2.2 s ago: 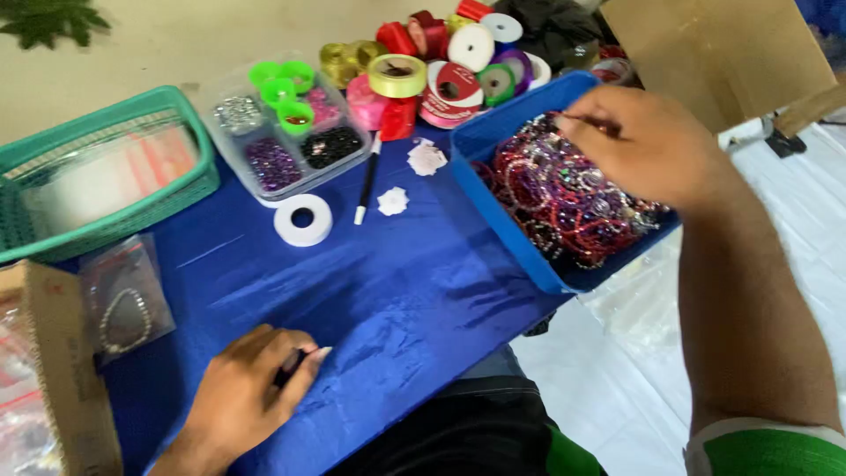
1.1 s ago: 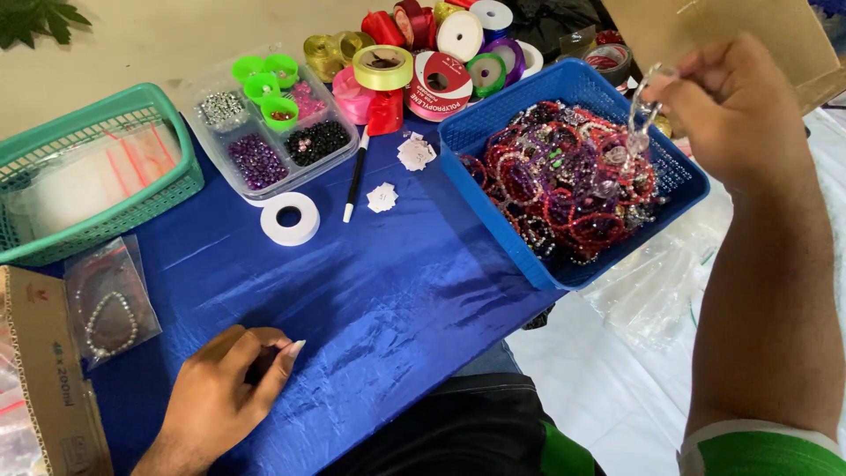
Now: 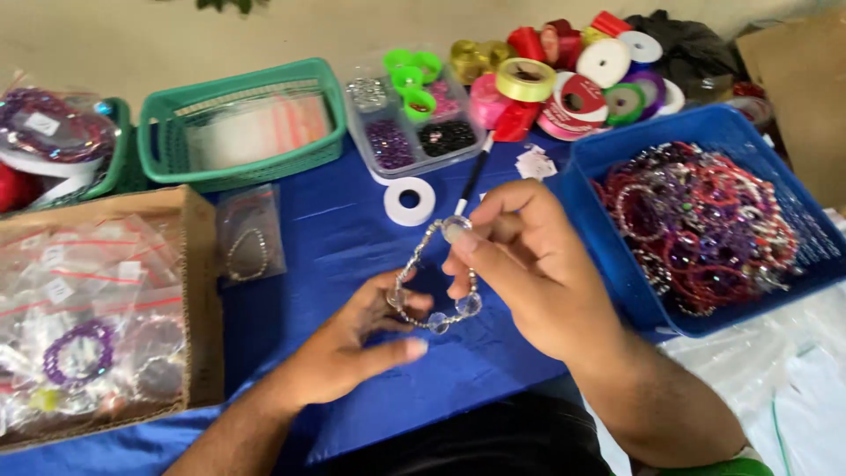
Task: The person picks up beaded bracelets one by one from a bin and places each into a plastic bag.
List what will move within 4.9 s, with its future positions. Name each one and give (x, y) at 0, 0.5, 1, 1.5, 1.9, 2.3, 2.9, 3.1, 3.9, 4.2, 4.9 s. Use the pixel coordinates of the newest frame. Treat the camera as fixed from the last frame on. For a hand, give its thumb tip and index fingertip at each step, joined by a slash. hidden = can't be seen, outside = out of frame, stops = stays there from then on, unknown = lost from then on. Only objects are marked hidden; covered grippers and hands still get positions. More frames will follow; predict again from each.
silver and clear beaded bracelet: (438, 275) (355, 268) (364, 304) (364, 302) (370, 296) (368, 302) (370, 305) stops
left hand: (413, 347)/(415, 278) (356, 305)/(360, 286) (375, 310)/(358, 267) (369, 292)/(359, 275) (360, 297)/(353, 286) (359, 306)/(336, 310) (364, 302)/(341, 301) (362, 295)/(339, 280) (274, 139)/(259, 126) (295, 146)/(272, 142) (358, 235)/(343, 235)
right hand: (470, 245)/(478, 221) (371, 286)/(351, 245) (373, 312)/(354, 274) (369, 322)/(356, 268) (387, 294)/(377, 255) (387, 292)/(384, 262) (393, 295)/(384, 270) (394, 296)/(383, 270) (406, 297)/(390, 272) (403, 295)/(390, 271) (415, 214)/(391, 218)

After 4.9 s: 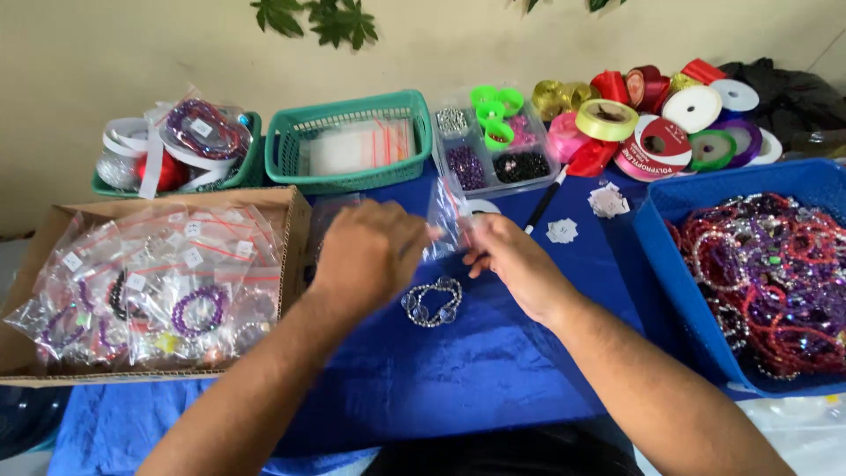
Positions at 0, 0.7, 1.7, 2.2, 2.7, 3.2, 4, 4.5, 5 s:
silver and clear beaded bracelet: (431, 301) (431, 301) (473, 247) (479, 235) (460, 253) (455, 260) (452, 263) (446, 274) (435, 279)
small clear zip bag: (447, 222) (401, 258) (430, 281) (444, 295) (440, 285) (457, 294) (446, 279) (445, 280) (439, 283)
left hand: (429, 238)/(415, 237) (414, 271)/(404, 247) (427, 273)/(427, 247) (445, 291)/(448, 261) (436, 278)/(428, 257) (450, 296)/(442, 262) (443, 300)/(435, 245) (449, 306)/(442, 250) (442, 294)/(434, 243)
right hand: (482, 226)/(459, 228) (447, 265)/(451, 253) (497, 235)/(487, 231) (503, 223)/(497, 222) (489, 264)/(480, 248) (479, 271)/(469, 254) (477, 276)/(490, 263) (468, 284)/(476, 262) (461, 294)/(462, 247)

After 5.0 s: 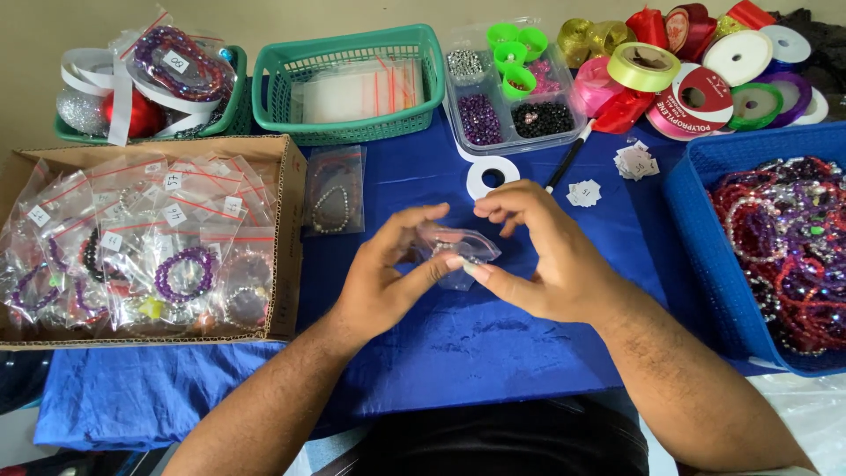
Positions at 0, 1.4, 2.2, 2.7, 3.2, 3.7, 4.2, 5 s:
silver and clear beaded bracelet: (453, 254) (453, 255) (452, 267) (458, 274) (462, 286) (460, 283) (446, 269) (390, 175)
small clear zip bag: (453, 257) (448, 247) (449, 255) (457, 262) (460, 272) (459, 271) (445, 256) (390, 167)
left hand: (455, 267)/(448, 212) (445, 259)/(440, 244) (422, 224)/(429, 227) (426, 226)/(441, 228) (433, 233)/(450, 236) (434, 231)/(443, 239) (414, 217)/(421, 227) (469, 270)/(450, 223)
right hand: (479, 270)/(482, 217) (479, 210)/(475, 218) (470, 222)/(471, 231) (464, 235)/(469, 238) (457, 245)/(459, 244) (456, 240)/(463, 243) (470, 229)/(477, 235) (394, 170)/(406, 135)

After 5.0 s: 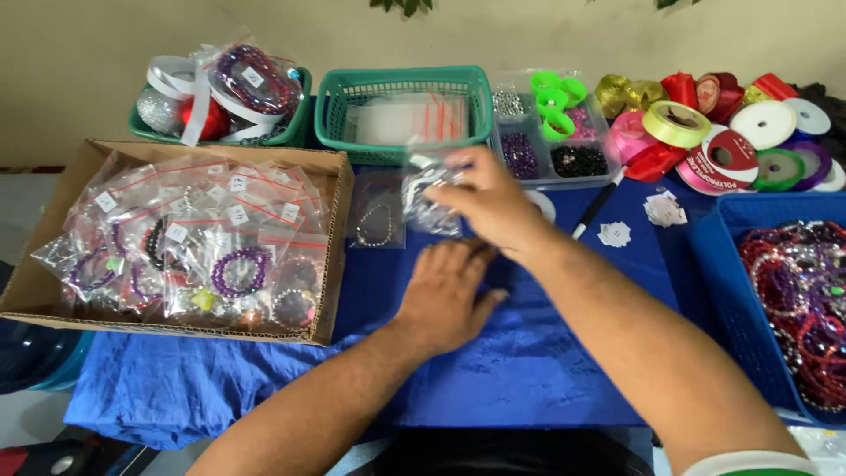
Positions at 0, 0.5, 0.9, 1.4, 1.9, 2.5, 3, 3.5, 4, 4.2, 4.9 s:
silver and clear beaded bracelet: (431, 196) (370, 214) (393, 208) stops
small clear zip bag: (432, 188) (371, 209) (393, 205) stops
thin purple beaded bracelet: hidden hidden hidden hidden hidden (732, 232) (499, 285) (502, 288) (501, 288) (504, 282) (525, 251)
small clear zip bag: hidden hidden hidden hidden hidden hidden hidden (435, 127) (429, 125) (430, 118) (491, 283)
left hand: (496, 290)/(480, 245) (506, 336)/(505, 285) (514, 333)/(510, 267) (496, 307)/(498, 286) (489, 293)/(490, 281) (491, 273)/(492, 256) (437, 122)/(429, 109) (436, 138)/(432, 119) (428, 127)/(425, 106) (438, 109)/(430, 94) (489, 247)/(493, 232)
right hand: (435, 191)/(446, 161) (375, 207)/(389, 182) (450, 182)/(474, 173) outside (838, 297)/outside (782, 213)/(769, 225) (496, 266)/(500, 275) (489, 279)/(506, 276) (487, 277)/(500, 277) (497, 263)/(495, 271) (534, 232)/(517, 234)

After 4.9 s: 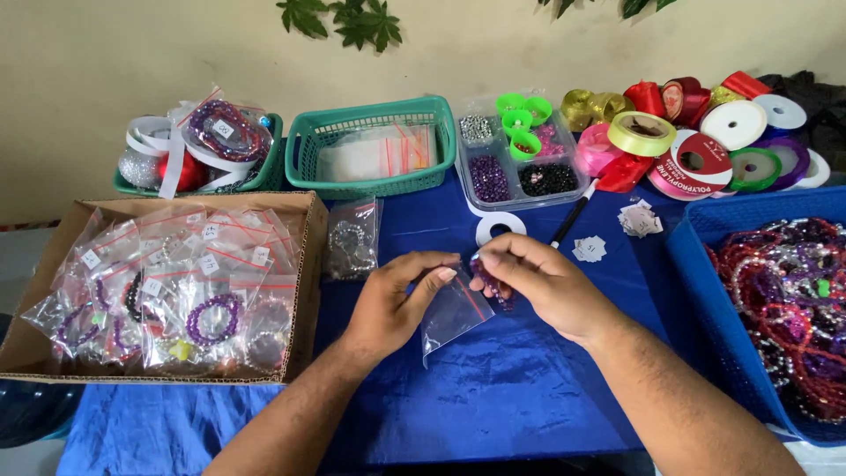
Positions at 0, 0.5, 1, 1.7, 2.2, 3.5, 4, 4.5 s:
thin purple beaded bracelet: (489, 278) (498, 294) (484, 290) (490, 288) (497, 277) (457, 310) (452, 312) (462, 326)
small clear zip bag: (453, 315) (453, 318) (454, 345) (458, 333) (458, 331) (458, 299) (453, 296) (463, 310)
left hand: (448, 278)/(454, 261) (456, 292)/(459, 262) (462, 309)/(464, 275) (461, 300)/(464, 268) (460, 296)/(464, 275) (441, 271)/(446, 253) (429, 261)/(434, 265) (440, 268)/(452, 273)
right hand: (496, 258)/(481, 260) (486, 287)/(480, 281) (483, 288)/(480, 284) (481, 286)/(480, 276) (492, 279)/(483, 266) (480, 286)/(478, 265) (482, 279)/(490, 281) (475, 285)/(475, 259)

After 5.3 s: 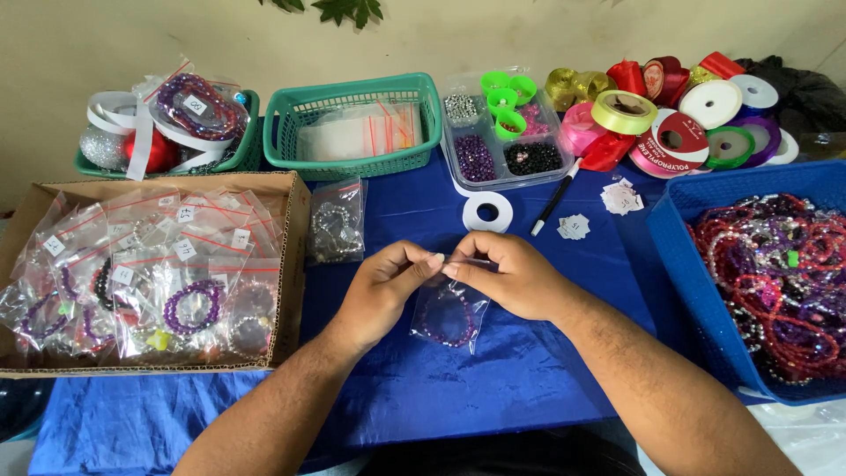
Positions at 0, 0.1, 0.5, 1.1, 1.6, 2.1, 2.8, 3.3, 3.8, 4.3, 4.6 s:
thin purple beaded bracelet: (448, 319) (450, 316) (446, 302) (446, 308) (446, 313) (452, 319) (452, 315) (456, 311) (463, 320) stops
small clear zip bag: (449, 305) (451, 303) (447, 289) (446, 294) (446, 299) (452, 304) (452, 299) (455, 295) (462, 306) stops
right hand: (450, 273)/(457, 273) (452, 271)/(458, 270) (462, 266)/(468, 265) (468, 268)/(476, 268) (474, 267)/(473, 271) (461, 277)/(464, 275) (463, 270)/(465, 269) (467, 267)/(472, 269) (460, 272)/(464, 274) stops

